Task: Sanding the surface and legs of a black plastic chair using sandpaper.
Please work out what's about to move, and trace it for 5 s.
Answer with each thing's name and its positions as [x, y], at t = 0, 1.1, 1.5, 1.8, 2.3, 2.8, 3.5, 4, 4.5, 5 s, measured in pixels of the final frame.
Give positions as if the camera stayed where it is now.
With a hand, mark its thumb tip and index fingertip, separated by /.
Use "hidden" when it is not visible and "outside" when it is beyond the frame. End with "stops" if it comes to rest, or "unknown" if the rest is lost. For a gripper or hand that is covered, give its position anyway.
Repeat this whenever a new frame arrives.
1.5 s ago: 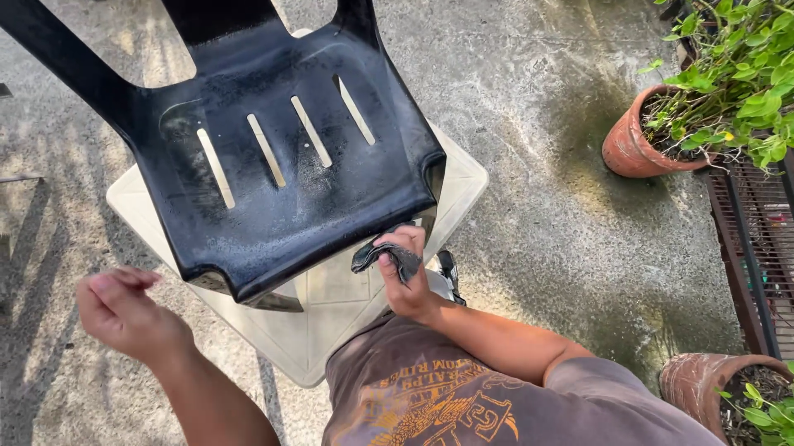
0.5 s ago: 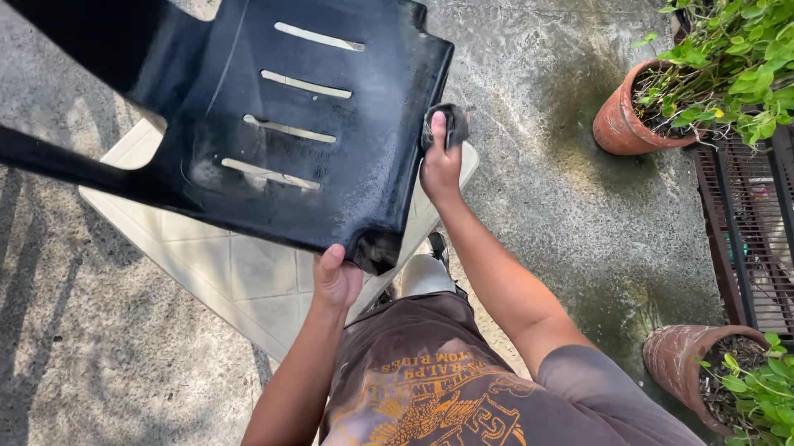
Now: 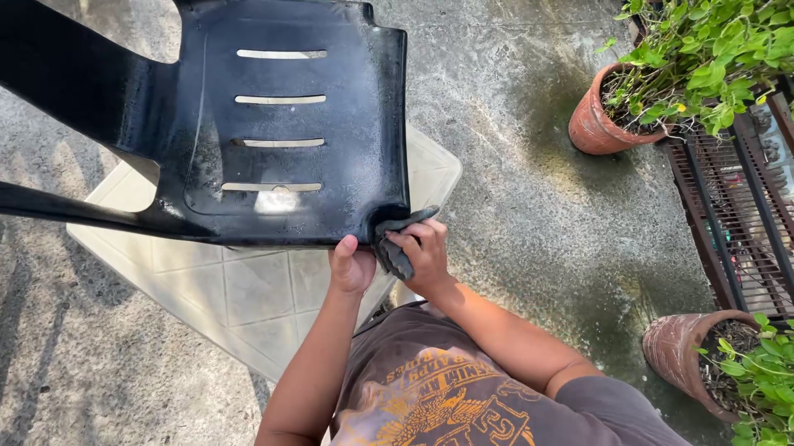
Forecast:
black plastic chair: [267, 124] [264, 111] [276, 118] [272, 115] [277, 115] [282, 113] [283, 110] [279, 110] stops
folded dark gray sandpaper: [395, 243] [398, 227] [408, 210] [406, 227] [407, 216] [414, 231] [413, 231] [415, 225] [409, 247] [405, 250]
left hand: [349, 240]/[355, 207] [376, 218]/[384, 203] [387, 217]/[414, 174] [384, 210]/[410, 172] [391, 216]/[418, 177] stops
right hand: [387, 248]/[389, 233] [398, 241]/[402, 213] [399, 221]/[404, 196] [408, 237]/[410, 214] [404, 224]/[415, 201] [411, 237]/[413, 228] [414, 239]/[415, 224] [411, 228]/[414, 217] [408, 244]/[408, 237] [405, 248]/[405, 240]

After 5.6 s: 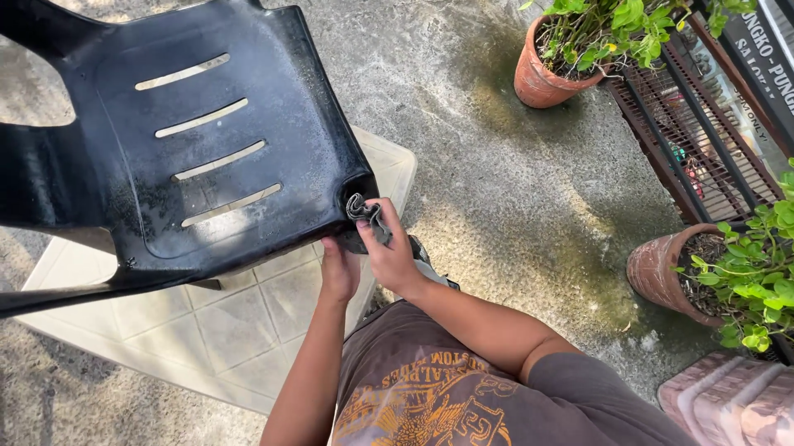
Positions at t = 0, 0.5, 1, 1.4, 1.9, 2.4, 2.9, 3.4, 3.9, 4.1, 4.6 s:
black plastic chair: [198, 142] [194, 154] [197, 171] [198, 194] [198, 175] [208, 171] [201, 169] [192, 173] [201, 168] [192, 175] [201, 147]
folded dark gray sandpaper: [366, 217] [378, 249] [369, 209] [357, 209] [380, 177] [370, 144] [335, 217] [343, 200] [325, 235] [331, 225] [325, 214]
left hand: [323, 241]/[344, 211] [257, 266]/[253, 242] [274, 266]/[262, 240] [332, 237]/[332, 227] [232, 323]/[246, 316] [284, 248]/[283, 241] [297, 240]/[295, 232] [258, 270]/[265, 244] [209, 262]/[201, 236] [224, 264]/[221, 233] [266, 249]/[276, 208]
right hand: [360, 223]/[363, 209] [374, 241]/[371, 241] [368, 205]/[370, 192] [345, 212]/[352, 199] [372, 180]/[376, 169] [361, 144]/[367, 131] [322, 213]/[323, 203] [342, 185]/[337, 178] [303, 230]/[307, 219] [310, 219]/[313, 208] [312, 234]/[311, 205]

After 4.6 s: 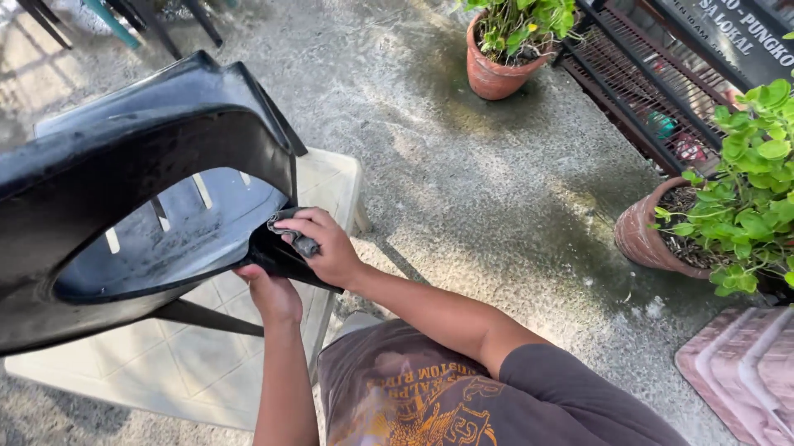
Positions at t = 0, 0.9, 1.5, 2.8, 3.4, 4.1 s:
black plastic chair: [174, 186] [186, 209] [202, 208] [185, 215] [196, 263] [230, 250]
folded dark gray sandpaper: [295, 233] [300, 261] [301, 256] [328, 252] [223, 179] [233, 269]
left hand: [243, 273]/[254, 234] [274, 273]/[295, 243] [289, 294]/[283, 273] [233, 277]/[232, 272] [188, 318]/[199, 277] [244, 297]/[253, 266]
right hand: [285, 253]/[280, 225] [292, 266]/[287, 252] [289, 256]/[287, 246] [315, 261]/[323, 247] [218, 209]/[200, 208] [234, 286]/[217, 276]

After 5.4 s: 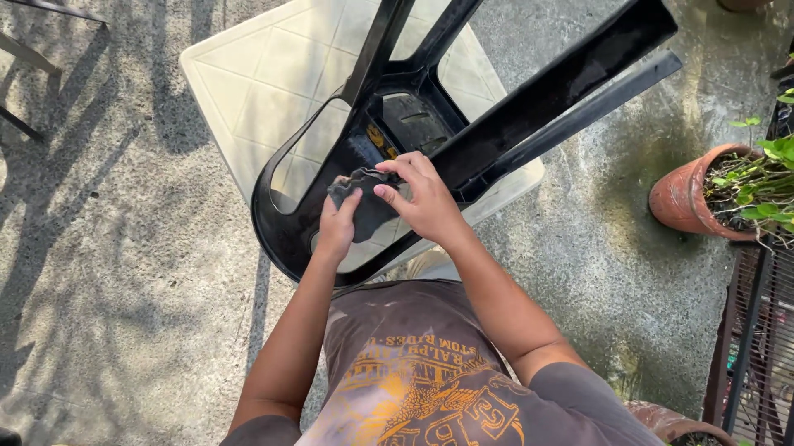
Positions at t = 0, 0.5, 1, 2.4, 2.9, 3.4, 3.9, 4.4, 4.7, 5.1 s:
black plastic chair: [385, 142] [353, 135] [359, 146] [369, 137] [367, 128] [380, 143] [386, 132] [384, 137] stops
folded dark gray sandpaper: [365, 198] [337, 165] [328, 179] [327, 148] [337, 149] [342, 185] [340, 177] [336, 162] stops
left hand: [355, 192]/[356, 183] [341, 180]/[331, 151] [341, 197]/[347, 189] [332, 165]/[323, 140] [336, 170]/[337, 140] [360, 215]/[352, 185] [360, 206]/[353, 175] [355, 186]/[350, 157] [359, 185]/[350, 155] [354, 182]/[343, 151]
right hand: [377, 191]/[381, 169] [351, 196]/[352, 187] [335, 191]/[341, 189] [331, 181]/[351, 182] [335, 194]/[343, 171] [341, 178]/[357, 173] [348, 176]/[356, 166] [346, 171]/[358, 165] [342, 167]/[359, 166] [345, 169]/[365, 166]

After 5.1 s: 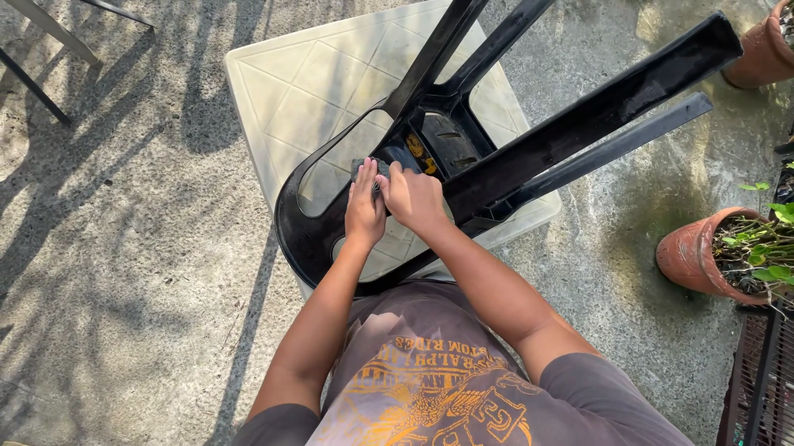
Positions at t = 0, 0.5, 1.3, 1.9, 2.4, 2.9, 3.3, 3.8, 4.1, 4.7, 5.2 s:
black plastic chair: [422, 155] [423, 156] [427, 153] [425, 152] [433, 151] [435, 149] [432, 150] [434, 148] [434, 149] [449, 147] [469, 138]
folded dark gray sandpaper: [370, 173] [369, 188] [371, 185] [372, 194] [376, 186] [364, 197] [357, 193] [363, 198] [355, 190] [360, 210] [359, 231]
left hand: [382, 192]/[376, 162] [384, 214]/[380, 183] [384, 211]/[375, 182] [377, 220]/[370, 189] [390, 214]/[381, 186] [380, 223]/[369, 193] [371, 209]/[363, 184] [377, 222]/[370, 195] [361, 207]/[345, 187] [366, 222]/[347, 200] [364, 239]/[344, 220]
right hand: [379, 177]/[396, 178] [379, 180]/[399, 182] [374, 181]/[403, 199] [371, 184]/[402, 199] [371, 183]/[386, 198] [369, 191]/[376, 179] [358, 207]/[358, 167] [356, 208]/[362, 166] [357, 209]/[364, 168] [359, 206]/[373, 165] [371, 207]/[379, 168]

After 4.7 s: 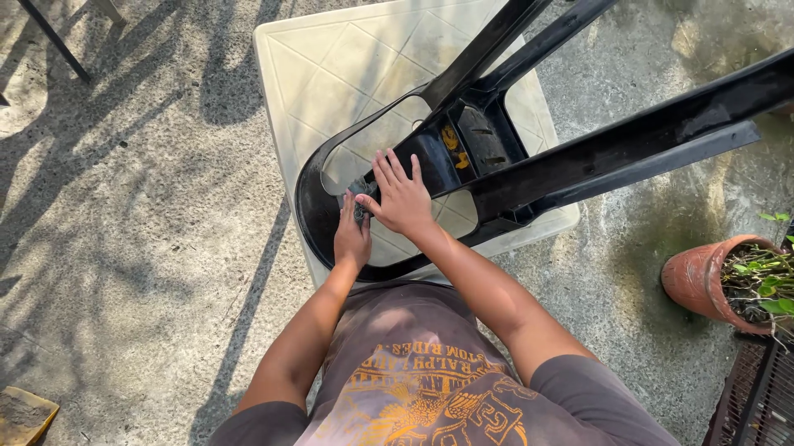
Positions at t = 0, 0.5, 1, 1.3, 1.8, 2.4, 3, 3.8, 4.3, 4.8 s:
black plastic chair: [455, 149] [476, 141] [483, 134] [480, 137] [480, 153] [492, 142] [499, 151] [515, 172] [508, 142] [503, 142]
folded dark gray sandpaper: [360, 201] [357, 221] [341, 227] [364, 216] [349, 251] [346, 222] [345, 257] [375, 168] [406, 189] [408, 189]
left hand: [365, 213]/[348, 189] [360, 230]/[343, 208] [348, 234]/[331, 216] [366, 226]/[352, 213] [338, 250]/[326, 229] [336, 214]/[342, 206] [358, 242]/[365, 242] [385, 145]/[388, 150] [438, 146]/[430, 114] [416, 135]/[406, 125]
right hand: [359, 198]/[377, 158] [370, 200]/[383, 161] [376, 198]/[386, 161] [375, 203]/[384, 164] [373, 206]/[384, 174] [351, 225]/[359, 223] [363, 206]/[364, 210] [363, 161]/[375, 171] [426, 184]/[420, 198] [429, 184]/[421, 199]

